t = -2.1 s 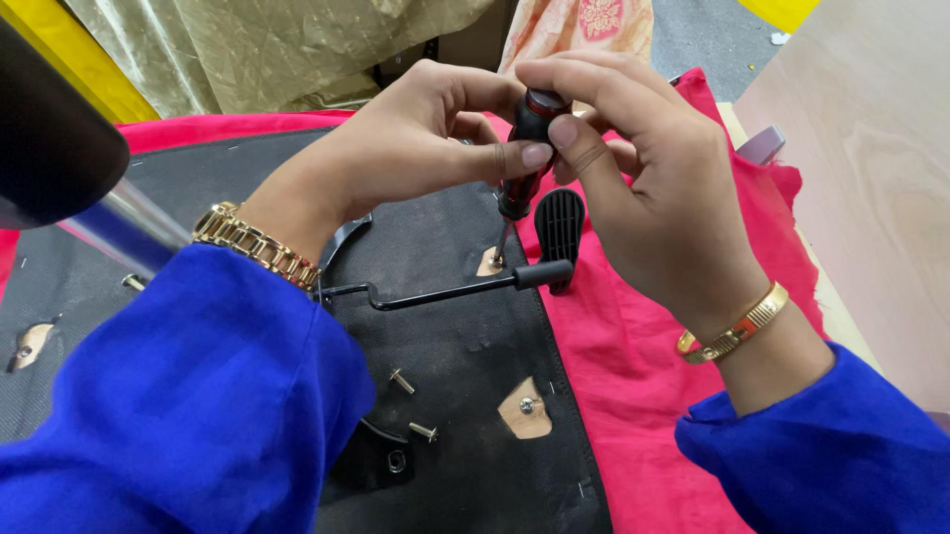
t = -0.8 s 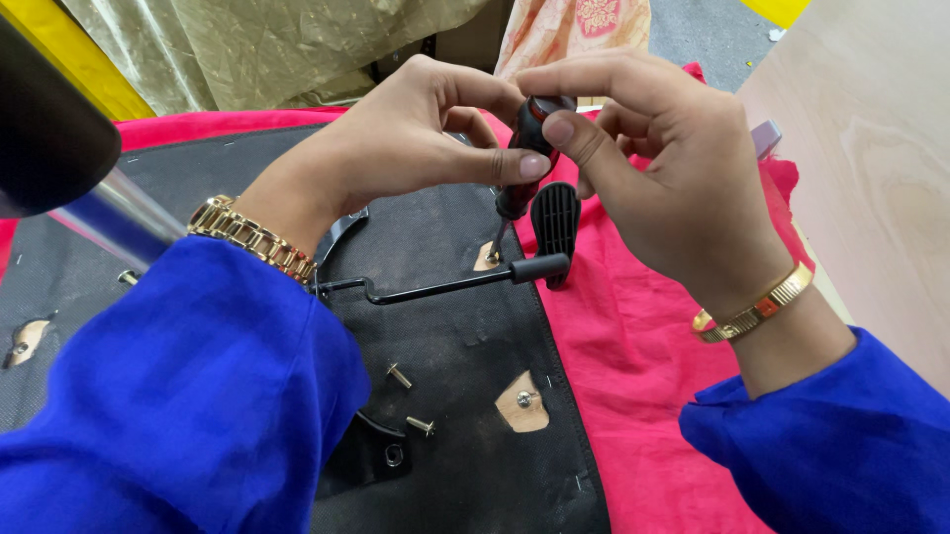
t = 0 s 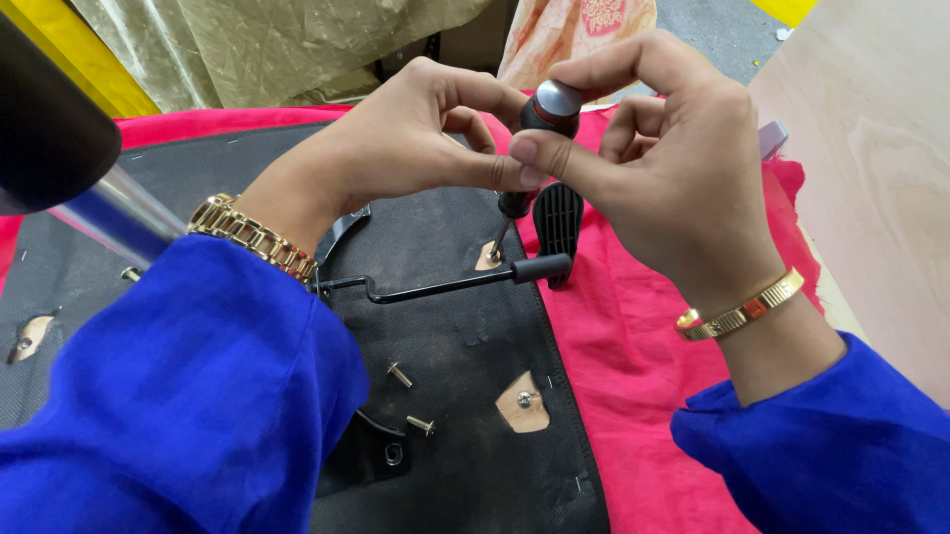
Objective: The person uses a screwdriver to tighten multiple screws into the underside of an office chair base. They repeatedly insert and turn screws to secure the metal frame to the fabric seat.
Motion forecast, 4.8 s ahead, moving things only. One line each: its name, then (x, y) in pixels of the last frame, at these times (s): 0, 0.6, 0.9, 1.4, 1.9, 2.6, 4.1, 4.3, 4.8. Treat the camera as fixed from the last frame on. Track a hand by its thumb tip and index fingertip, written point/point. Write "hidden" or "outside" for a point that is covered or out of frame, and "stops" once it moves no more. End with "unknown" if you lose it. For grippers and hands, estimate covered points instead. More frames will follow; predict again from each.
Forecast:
left hand: (531, 190)/(535, 147) (538, 190)/(549, 147) (537, 189)/(550, 146) (535, 196)/(549, 155) (541, 196)/(548, 167) (538, 207)/(545, 170) (545, 172)/(559, 136) (541, 191)/(544, 148) (545, 169)/(555, 117)
right hand: (528, 146)/(561, 80) (539, 125)/(547, 78) (560, 125)/(534, 83) (535, 123)/(537, 85) (529, 125)/(553, 91) (534, 143)/(552, 101) (553, 108)/(531, 66) (553, 125)/(555, 95) (577, 122)/(553, 91)

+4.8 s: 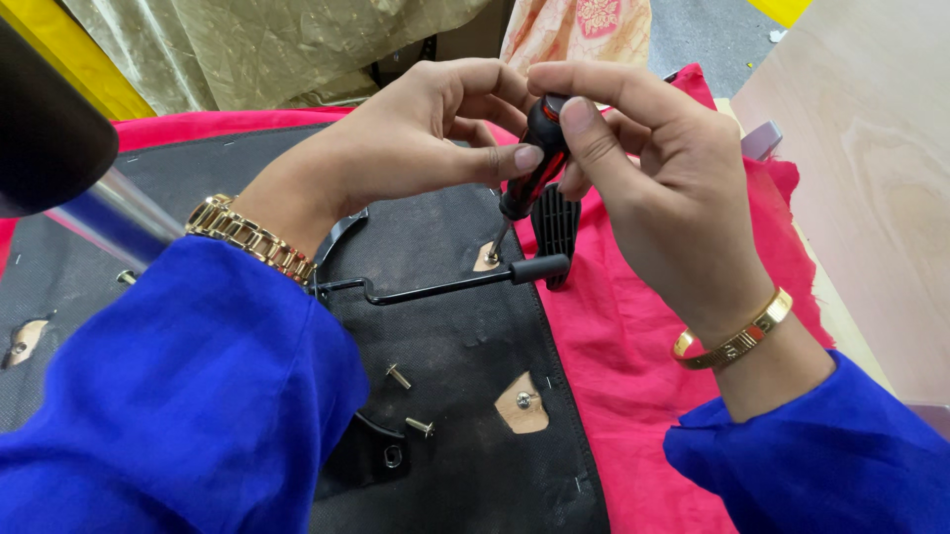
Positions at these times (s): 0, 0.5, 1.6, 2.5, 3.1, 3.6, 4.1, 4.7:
left hand: (544, 169)/(553, 118) (540, 182)/(540, 140) (536, 190)/(544, 142) (543, 173)/(553, 108) (539, 177)/(542, 134) (534, 182)/(548, 138) (541, 183)/(554, 128) (541, 194)/(545, 166)
right hand: (575, 122)/(551, 92) (535, 121)/(553, 93) (545, 121)/(547, 90) (524, 119)/(535, 60) (521, 128)/(541, 77) (536, 116)/(555, 86) (563, 103)/(569, 73) (544, 126)/(533, 66)

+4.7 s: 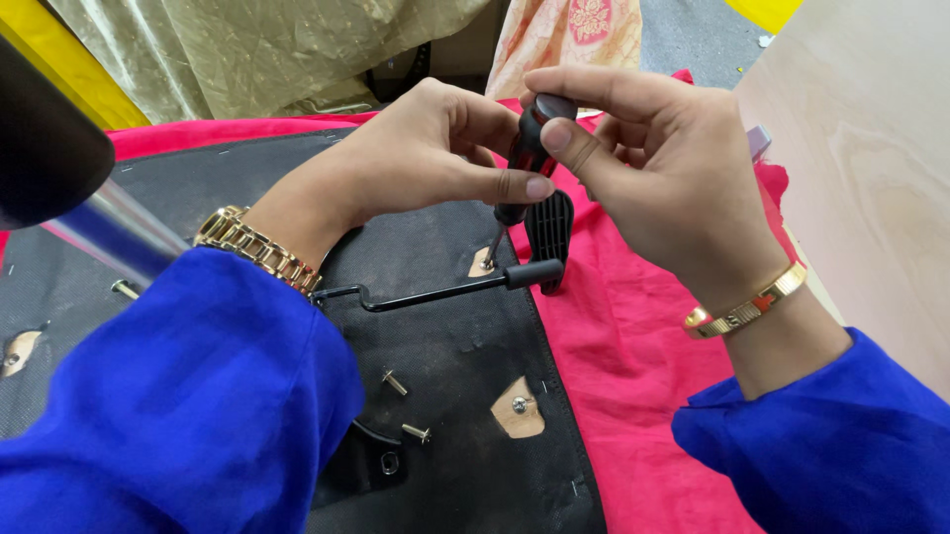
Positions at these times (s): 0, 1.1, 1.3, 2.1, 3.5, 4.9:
black and red screwdriver: (525, 165) (517, 162) (517, 162) (517, 163) (617, 206) outside
left hand: (538, 197)/(543, 169) (543, 191)/(551, 167) (541, 197)/(538, 181) (536, 212)/(529, 199) (482, 169)/(478, 152) outside/(227, 525)
right hand: (541, 129)/(530, 71) (512, 125)/(515, 71) (540, 129)/(515, 78) (536, 119)/(516, 79) (659, 145)/(661, 112) outside/(422, 520)

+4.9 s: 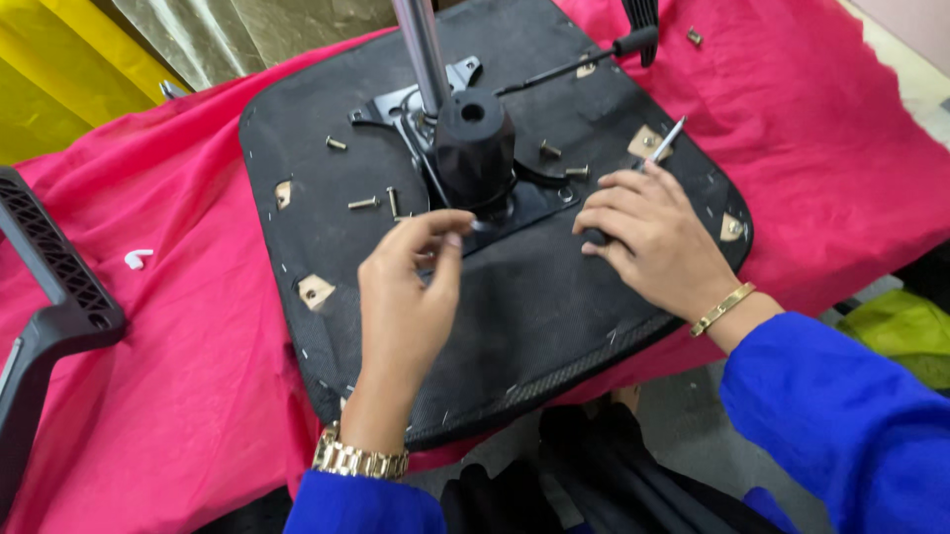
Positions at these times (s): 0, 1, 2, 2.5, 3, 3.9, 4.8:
black and red screwdriver: (631, 185) (614, 174) (609, 128) stops
silver screw: (576, 171) (576, 171) (576, 171) (548, 162) (548, 180) (542, 177) (545, 172)
left hand: (454, 232)/(465, 214) (384, 254)/(376, 236) (386, 283)/(358, 267) (356, 273)/(347, 262) (532, 222)/(537, 200) (514, 215)/(517, 197) (564, 190)/(541, 167)
right hand: (590, 251)/(585, 231) (576, 222)/(590, 203) (564, 162)/(562, 153) (563, 172)/(562, 158) (557, 182)/(555, 173) (528, 187)/(556, 171) (628, 131)/(583, 118)

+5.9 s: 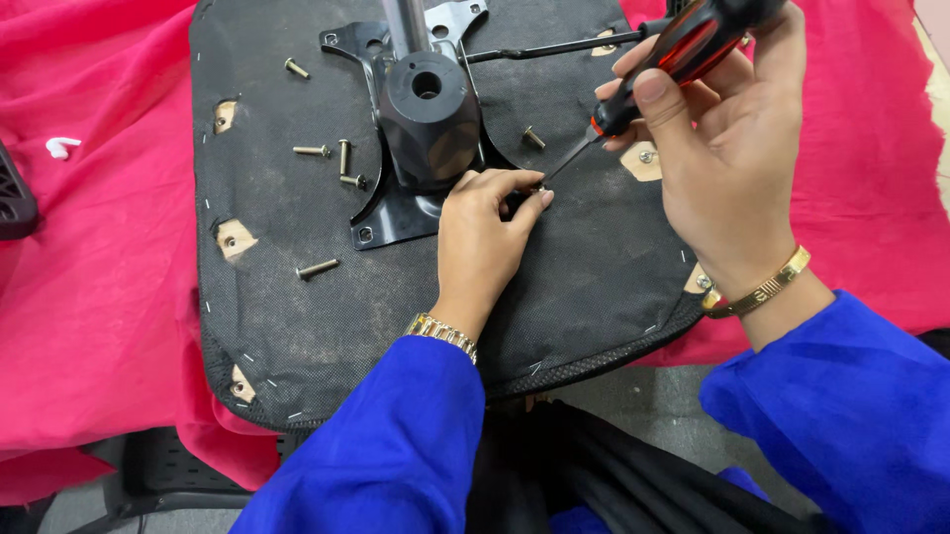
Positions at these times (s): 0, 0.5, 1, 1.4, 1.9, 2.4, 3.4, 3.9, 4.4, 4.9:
black and red screwdriver: (661, 68) (615, 55) (624, 61) (601, 70) (594, 79) (591, 53) (616, 9) (653, 30) (647, 50) (593, 21)
right hand: (644, 68)/(708, 11) (578, 75)/outside (598, 42)/outside (594, 52)/outside (567, 70)/outside (583, 51)/outside (622, 41)/outside (642, 64)/outside (649, 58)/outside (616, 52)/outside

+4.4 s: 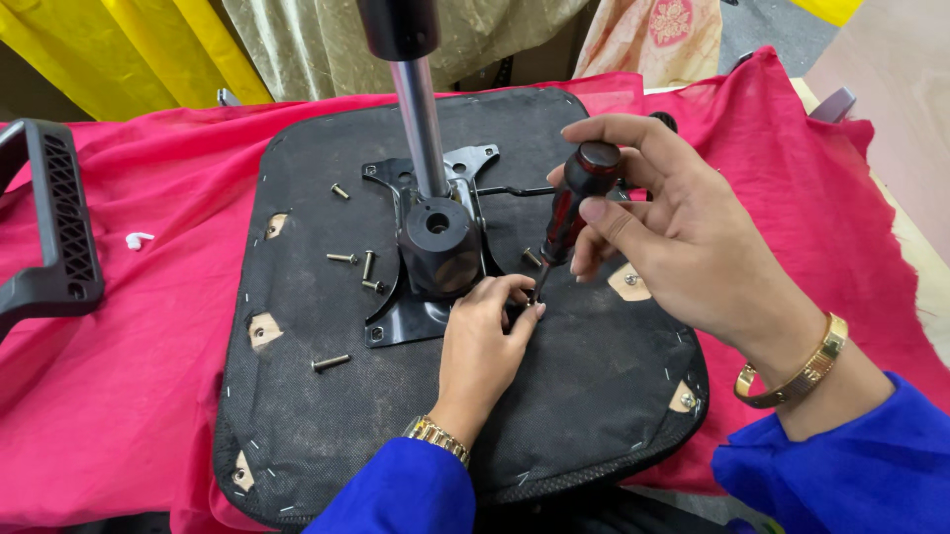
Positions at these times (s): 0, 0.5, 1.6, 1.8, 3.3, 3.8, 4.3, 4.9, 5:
black and red screwdriver: (568, 217) (548, 203) (566, 202) (567, 217) (558, 200) (554, 200) (551, 207) (543, 203) (543, 204)
silver screw: (530, 306) (521, 299) (526, 300) (525, 304) (522, 303) (512, 298) stops
left hand: (542, 308)/(529, 284) (534, 309)/(527, 298) (526, 309)/(521, 281) (531, 314)/(525, 285) (546, 199)/(539, 159) (565, 240)/(530, 199) (568, 244)/(532, 218) (561, 244)/(544, 213) (564, 247)/(542, 218)
right hand: (587, 212)/(583, 146) (566, 204)/(560, 134) (579, 205)/(573, 129) (565, 205)/(595, 144) (576, 156)/(577, 123) (582, 135)/(557, 129) (571, 135)/(555, 130) (566, 134)/(546, 128) (553, 143)/(550, 134)

